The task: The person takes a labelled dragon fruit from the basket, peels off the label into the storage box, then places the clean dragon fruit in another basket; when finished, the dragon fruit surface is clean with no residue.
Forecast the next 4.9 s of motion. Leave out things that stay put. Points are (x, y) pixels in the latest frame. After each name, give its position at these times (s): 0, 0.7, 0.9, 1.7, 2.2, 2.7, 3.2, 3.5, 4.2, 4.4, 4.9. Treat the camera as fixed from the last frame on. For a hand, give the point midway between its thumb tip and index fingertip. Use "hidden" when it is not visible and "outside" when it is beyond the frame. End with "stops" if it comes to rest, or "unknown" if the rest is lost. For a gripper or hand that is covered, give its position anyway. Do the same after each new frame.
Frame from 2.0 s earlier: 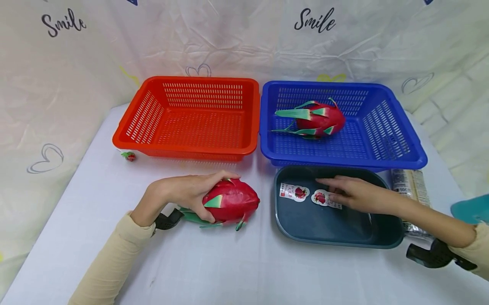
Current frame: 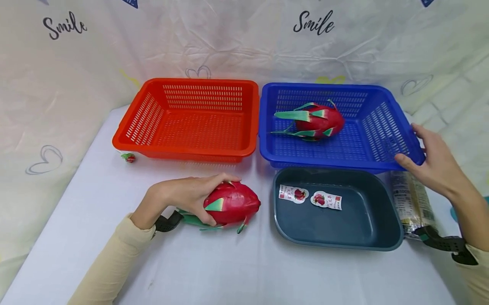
red dragon fruit: (227, 205) (232, 209) (233, 210) (229, 204) (235, 199) (239, 198) (250, 189) (278, 176) (361, 117) (375, 112) (380, 132)
left hand: (232, 205) (241, 210) (241, 212) (238, 206) (242, 203) (243, 201) (254, 194) (280, 180) (374, 118) (388, 114) (399, 132)

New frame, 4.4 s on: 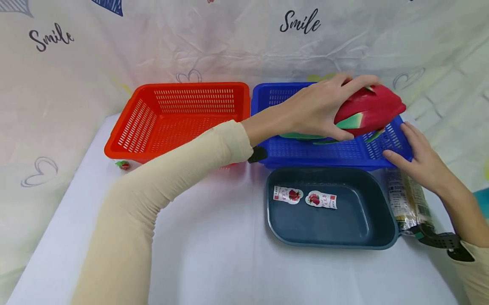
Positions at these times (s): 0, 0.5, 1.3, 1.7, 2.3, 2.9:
red dragon fruit: (362, 111) (370, 130) (368, 137) (362, 139) (360, 140) (357, 142)
left hand: (375, 113) (388, 130) (389, 137) (383, 135) (377, 136) (376, 140)

